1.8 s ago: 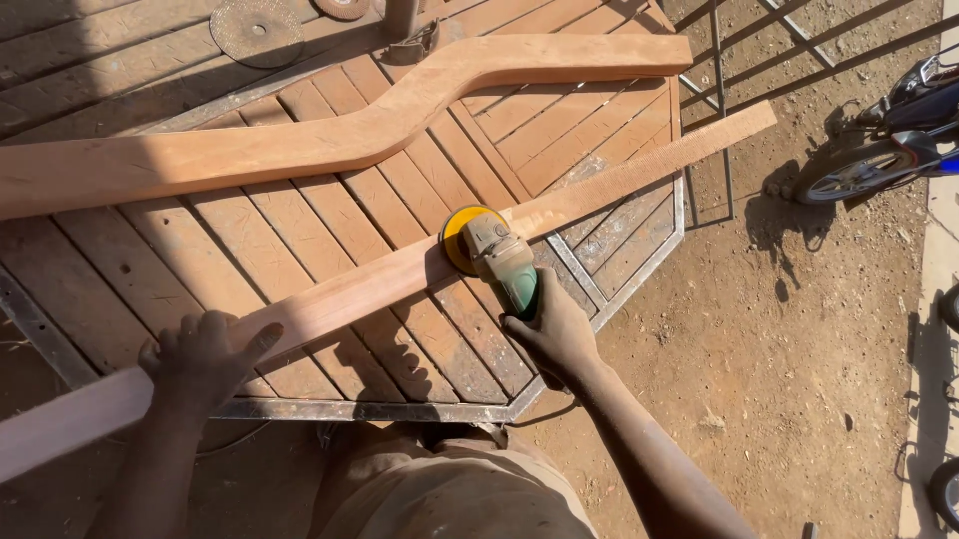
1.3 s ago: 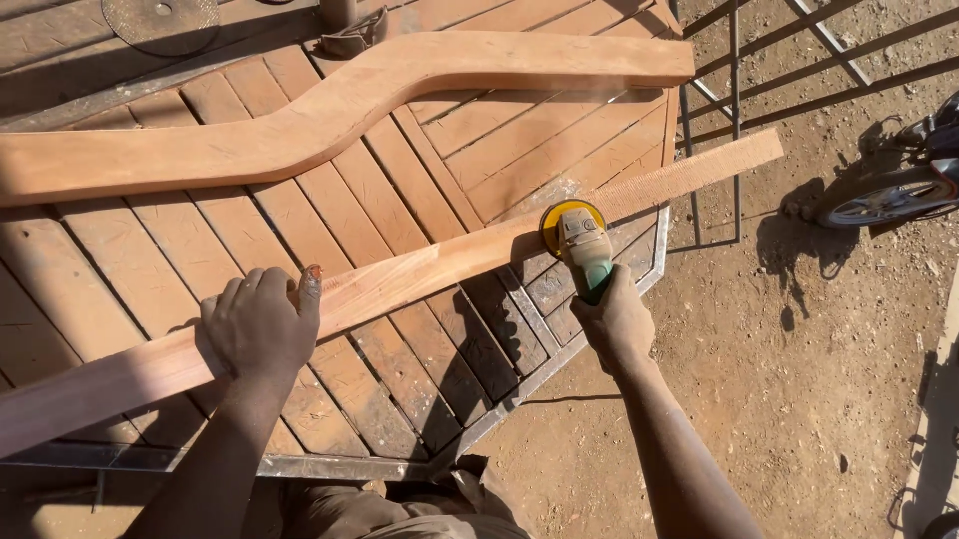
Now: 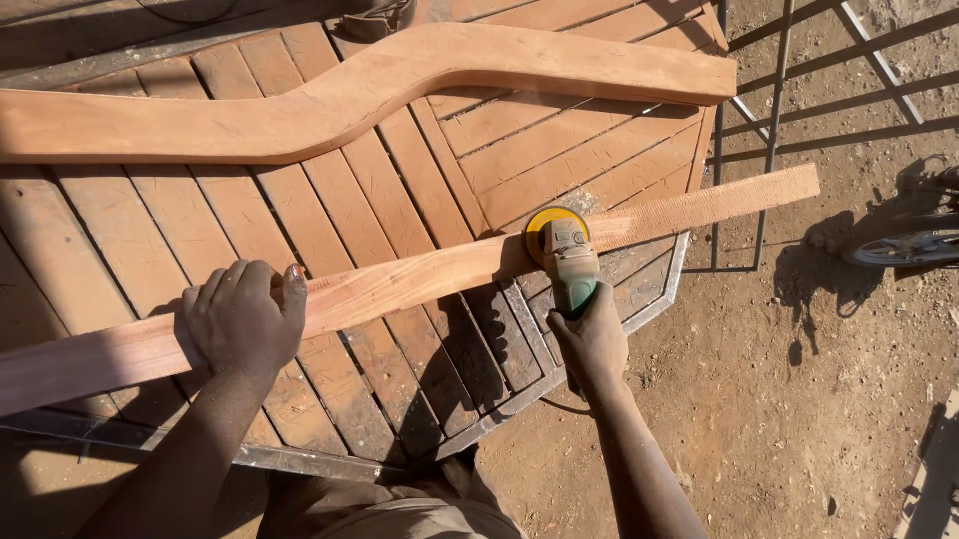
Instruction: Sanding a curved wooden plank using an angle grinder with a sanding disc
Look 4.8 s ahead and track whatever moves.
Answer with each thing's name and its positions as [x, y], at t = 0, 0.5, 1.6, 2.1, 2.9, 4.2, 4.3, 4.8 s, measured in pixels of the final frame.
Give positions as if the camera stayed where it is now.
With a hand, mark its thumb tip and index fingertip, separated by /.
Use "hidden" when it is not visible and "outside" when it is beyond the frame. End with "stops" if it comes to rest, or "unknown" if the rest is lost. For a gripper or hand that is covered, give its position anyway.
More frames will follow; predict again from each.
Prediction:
green angle grinder with yellow sanding disc: [571, 269] [520, 269] [480, 326] [633, 291] [666, 274] [557, 269] [501, 290] [485, 328]
left hand: [297, 271]/[278, 286] [290, 269]/[274, 295] [281, 272]/[268, 293] [281, 271]/[267, 293] [281, 275]/[269, 297] [275, 273]/[270, 296] [268, 276]/[268, 292] [261, 273]/[260, 287]
right hand: [554, 315]/[591, 291] [500, 316]/[534, 301] [484, 390]/[508, 334] [604, 329]/[645, 313] [639, 312]/[680, 301] [537, 314]/[569, 295] [481, 344]/[526, 303] [465, 385]/[500, 363]

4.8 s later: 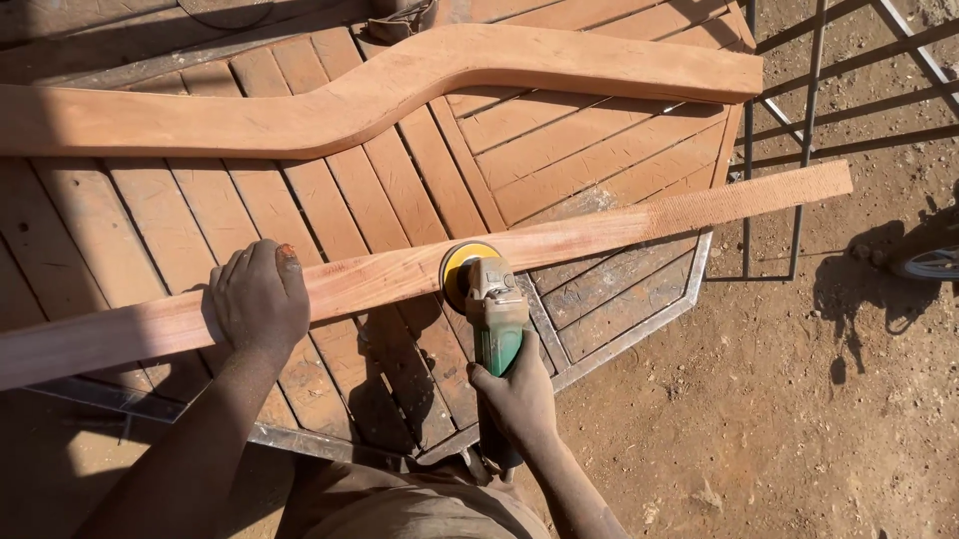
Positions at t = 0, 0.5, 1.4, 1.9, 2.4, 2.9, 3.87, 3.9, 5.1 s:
green angle grinder with yellow sanding disc: [496, 314] [477, 323] [386, 288] [449, 287] [644, 256] [774, 302] [682, 243] [700, 239] [818, 254]
long narrow pale wooden plank: [435, 268] [417, 269] [270, 296] [352, 283] [506, 252] [548, 246] [532, 259] stops
left hand: [284, 253]/[283, 268] [273, 246]/[275, 267] [164, 249]/[172, 227] [245, 238]/[237, 231] [489, 270]/[440, 251] [599, 268]/[575, 213] [511, 278]/[495, 254] stops
right hand: [475, 369]/[511, 350] [454, 378]/[496, 353] [372, 359]/[421, 313] [438, 356]/[479, 315] [649, 310]/[672, 292] [754, 336]/[767, 332] [678, 297]/[712, 266] [692, 295]/[730, 264] [788, 296]/[830, 280]

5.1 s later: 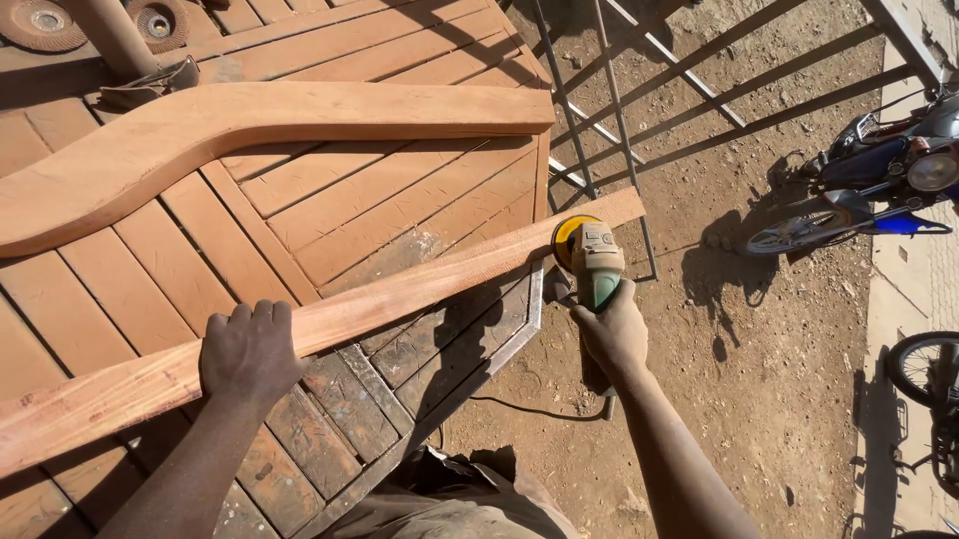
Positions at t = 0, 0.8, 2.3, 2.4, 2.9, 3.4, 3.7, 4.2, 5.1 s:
green angle grinder with yellow sanding disc: [596, 266] [583, 285] [594, 238] [635, 224] [554, 236] [381, 306] [501, 279] [307, 346] [631, 236]
long narrow pale wooden plank: [337, 317] [342, 317] [354, 312] [356, 312] [341, 316] [268, 341] [227, 357] [225, 359] [424, 284]
left hand: [300, 347]/[278, 324] [312, 351]/[277, 324] [313, 367]/[273, 324] [325, 374]/[273, 328] [299, 355]/[275, 320] [190, 388]/[144, 352] [193, 390]/[142, 356] [193, 392]/[136, 359] [501, 289]/[464, 248]
right hand: [579, 312]/[614, 289] [567, 330]/[602, 307] [582, 283]/[616, 263] [624, 263]/[654, 249] [552, 285]/[576, 256] [405, 357]/[426, 314] [481, 320]/[520, 306] [325, 413]/[355, 356] [630, 285]/[654, 254]

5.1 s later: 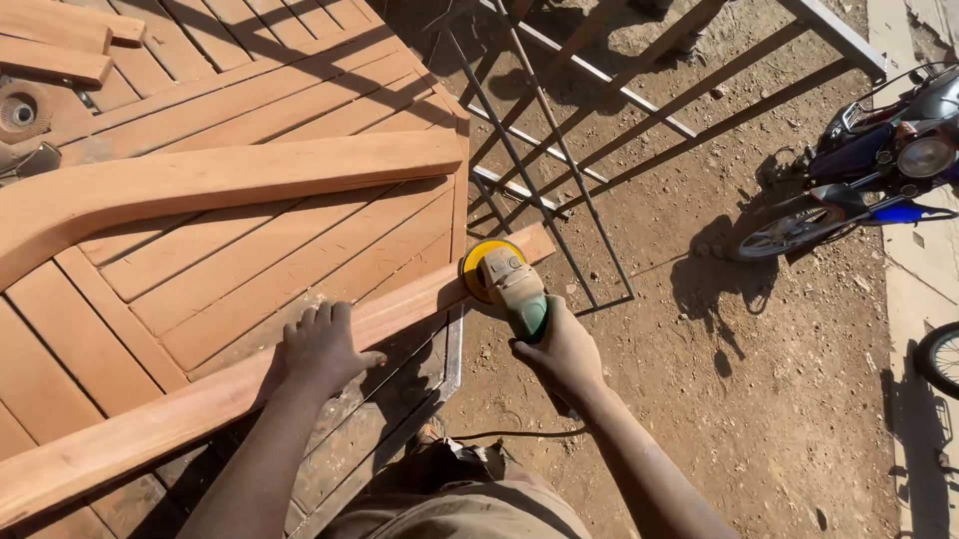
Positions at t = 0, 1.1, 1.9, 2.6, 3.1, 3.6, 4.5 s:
green angle grinder with yellow sanding disc: [514, 289] [476, 311] [506, 286] [501, 285] [565, 262] [597, 265] [575, 272]
long narrow pale wooden plank: [292, 362] [312, 353] [324, 342] [332, 340] [332, 345] [335, 347] [280, 370]
left hand: [386, 357]/[345, 314] [394, 332]/[369, 312] [398, 340]/[369, 310] [392, 353]/[371, 310] [398, 346]/[370, 318] [399, 343]/[368, 317] [349, 370]/[320, 342]
right hand: [514, 346]/[544, 305] [483, 366]/[509, 315] [510, 336]/[539, 298] [518, 337]/[535, 306] [558, 311]/[589, 287] [579, 301]/[614, 283] [552, 319]/[593, 299]

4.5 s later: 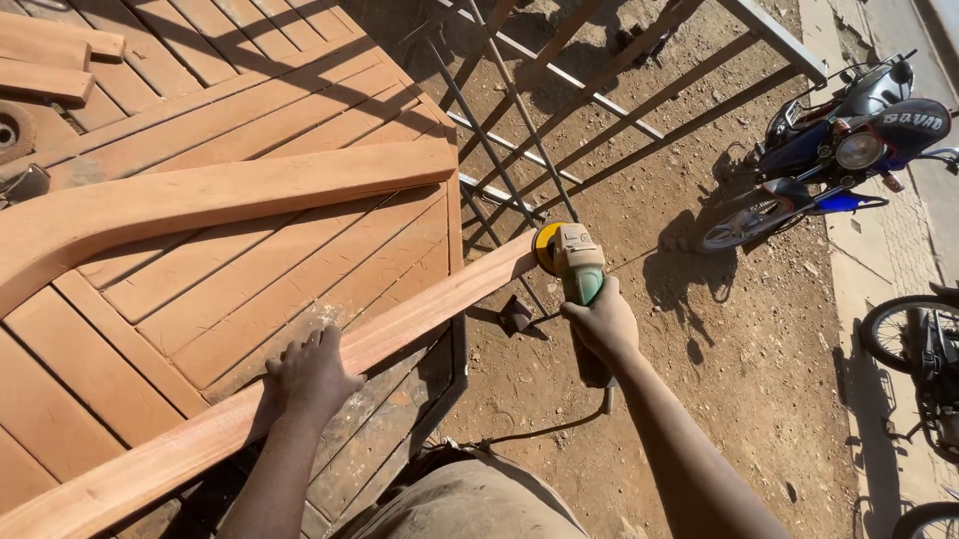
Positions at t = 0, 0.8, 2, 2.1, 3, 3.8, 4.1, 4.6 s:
green angle grinder with yellow sanding disc: [578, 266] [575, 247] [517, 270] [466, 288] [488, 298] [502, 315] [285, 405] [441, 320]
long narrow pale wooden plank: [300, 377] [288, 385] [183, 448] [192, 444] [248, 414] [235, 421] [209, 436] [160, 466]
left hand: [368, 373]/[336, 348] [354, 383]/[323, 352] [175, 490]/[133, 453] [175, 494]/[134, 455] [160, 500]/[136, 451] [169, 506]/[134, 452] [141, 522]/[94, 474] outside
right hand: [560, 310]/[596, 291] [556, 283]/[591, 269] [500, 309]/[536, 291] [456, 335]/[490, 309] [481, 357]/[515, 331] [488, 362]/[524, 346] [317, 455]/[330, 417] [429, 369]/[465, 353]

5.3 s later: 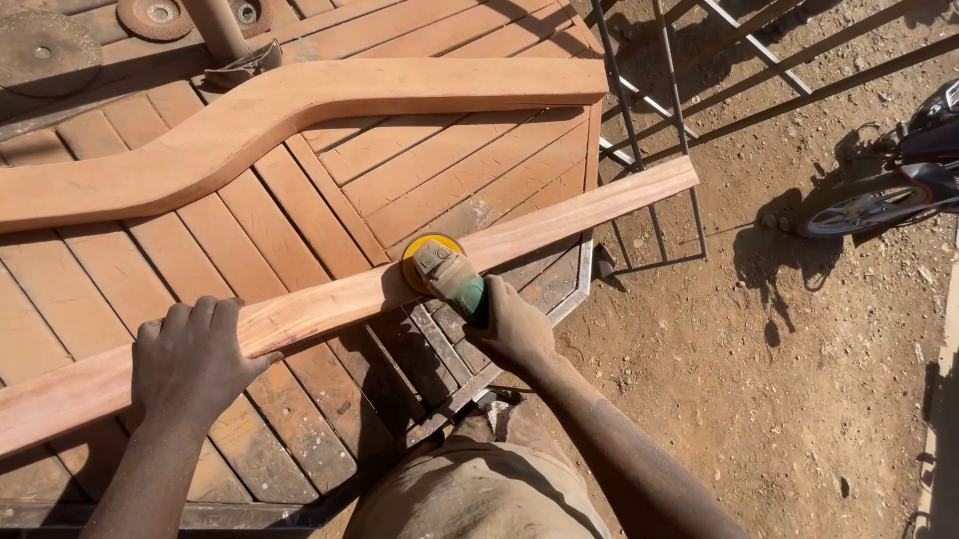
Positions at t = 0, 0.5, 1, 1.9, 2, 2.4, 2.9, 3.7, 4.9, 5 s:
green angle grinder with yellow sanding disc: [450, 279] [561, 258] [499, 272] [359, 334] [308, 372] [380, 363] [369, 351] [402, 325] outside outside
long narrow pale wooden plank: [360, 295] [347, 302] [366, 297] [263, 321] [239, 329] [242, 332] [272, 323] [271, 324] outside outside
left hand: [285, 358]/[231, 316] [284, 359]/[232, 316] [285, 360]/[228, 318] [232, 369]/[200, 308] [185, 391]/[140, 328] [161, 398]/[107, 348] [164, 395]/[91, 352] [90, 404]/[35, 371] outside outside
right hand: [470, 330]/[487, 294] [545, 308]/[579, 294] [515, 323]/[530, 294] [347, 385]/[390, 343] [297, 436]/[346, 375] [354, 413]/[403, 376] [357, 404]/[399, 355] [388, 375]/[432, 339] outside outside

